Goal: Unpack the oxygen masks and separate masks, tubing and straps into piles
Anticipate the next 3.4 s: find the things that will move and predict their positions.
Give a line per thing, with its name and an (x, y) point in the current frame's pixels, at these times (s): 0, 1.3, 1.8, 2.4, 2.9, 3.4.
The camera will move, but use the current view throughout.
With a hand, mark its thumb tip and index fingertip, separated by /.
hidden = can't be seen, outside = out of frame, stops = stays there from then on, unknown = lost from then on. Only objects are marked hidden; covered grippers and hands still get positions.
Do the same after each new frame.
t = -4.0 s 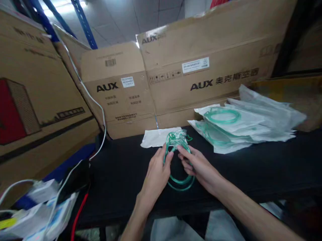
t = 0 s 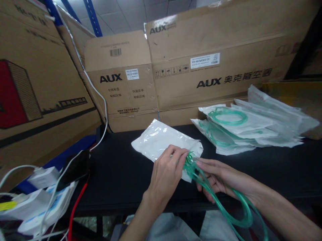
oxygen mask bundled with green tubing: (216, 191) (211, 190) (205, 186) (205, 186) (202, 184) (195, 176)
white and clear plastic pouch: (165, 145) (156, 158) (157, 155) (158, 158) (158, 156) (160, 160)
left hand: (185, 155)/(188, 154) (189, 165)/(194, 157) (178, 159)/(182, 150) (188, 164)/(193, 155) (189, 163)/(192, 157) (189, 161)/(193, 157)
right hand: (193, 162)/(186, 165) (189, 168)/(187, 170) (188, 168)/(190, 166) (185, 168)/(182, 161) (205, 168)/(199, 162) (222, 172)/(211, 170)

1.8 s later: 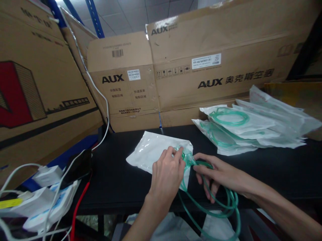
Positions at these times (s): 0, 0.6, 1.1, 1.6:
oxygen mask bundled with green tubing: (206, 186) (207, 186) (203, 184) (196, 176)
left hand: (179, 159)/(183, 150) (189, 164)/(194, 155) (191, 163)/(194, 158) (190, 161)/(194, 158)
right hand: (189, 168)/(191, 166) (186, 168)/(183, 161) (206, 168)/(200, 163) (224, 172)/(212, 170)

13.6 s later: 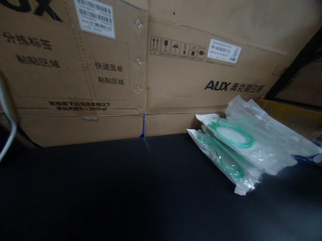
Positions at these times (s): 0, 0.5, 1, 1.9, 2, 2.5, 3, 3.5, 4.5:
white and clear plastic pouch: (224, 163) (224, 163) (224, 163) (192, 189) (200, 204) (210, 220) (217, 216) (235, 220) (171, 174)
coil of green tubing: hidden hidden hidden (200, 194) (213, 214) (223, 235) (225, 226) (248, 228) (263, 201)
clear oxygen mask with green strap: hidden hidden hidden (176, 176) (185, 193) (190, 202) (199, 201) (207, 200) (216, 185)

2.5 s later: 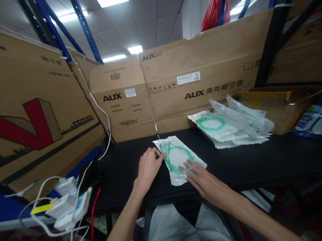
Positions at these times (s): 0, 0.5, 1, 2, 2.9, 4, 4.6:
white and clear plastic pouch: (179, 159) (184, 159) (197, 163) (169, 148) (168, 140) (172, 138) (172, 138)
coil of green tubing: (180, 159) (184, 159) (198, 163) (218, 156) (218, 158) (187, 159) (182, 162)
clear oxygen mask with green strap: (166, 147) (172, 150) (179, 152) (191, 150) (191, 151) (167, 165) (167, 174)
left hand: (166, 155)/(163, 158) (176, 146)/(172, 140) (172, 149)/(173, 142) (157, 151)/(156, 148) (183, 141)/(177, 136) (175, 166)/(171, 160) (167, 161)/(171, 163)
right hand: (190, 178)/(178, 168) (196, 181)/(184, 172) (217, 181)/(205, 172) (234, 169)/(228, 165) (233, 173)/(231, 169) (175, 171)/(171, 165) (173, 171)/(172, 172)

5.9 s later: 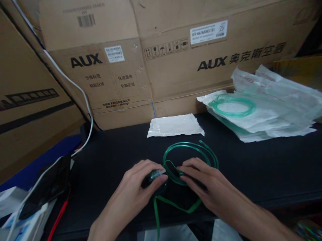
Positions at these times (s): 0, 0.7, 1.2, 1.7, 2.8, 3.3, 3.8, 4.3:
coil of green tubing: (190, 161) (187, 162) (187, 170) (187, 169) (132, 120) (125, 135) stops
clear oxygen mask with green strap: (156, 181) (152, 187) (152, 187) (152, 187) (152, 187) (152, 187) (152, 187) (160, 161)
left hand: (163, 177)/(163, 176) (175, 154)/(171, 145) (186, 149)/(188, 145) (183, 148)/(183, 144) (114, 114)/(116, 118) (117, 130)/(112, 133) (153, 164)/(152, 161) (147, 154)/(150, 152)
right hand: (182, 176)/(174, 175) (205, 151)/(207, 155) (196, 153)/(191, 150) (202, 153)/(195, 148) (188, 159)/(183, 156) (191, 168)/(185, 164) (163, 217)/(154, 174) (160, 169)/(159, 164)

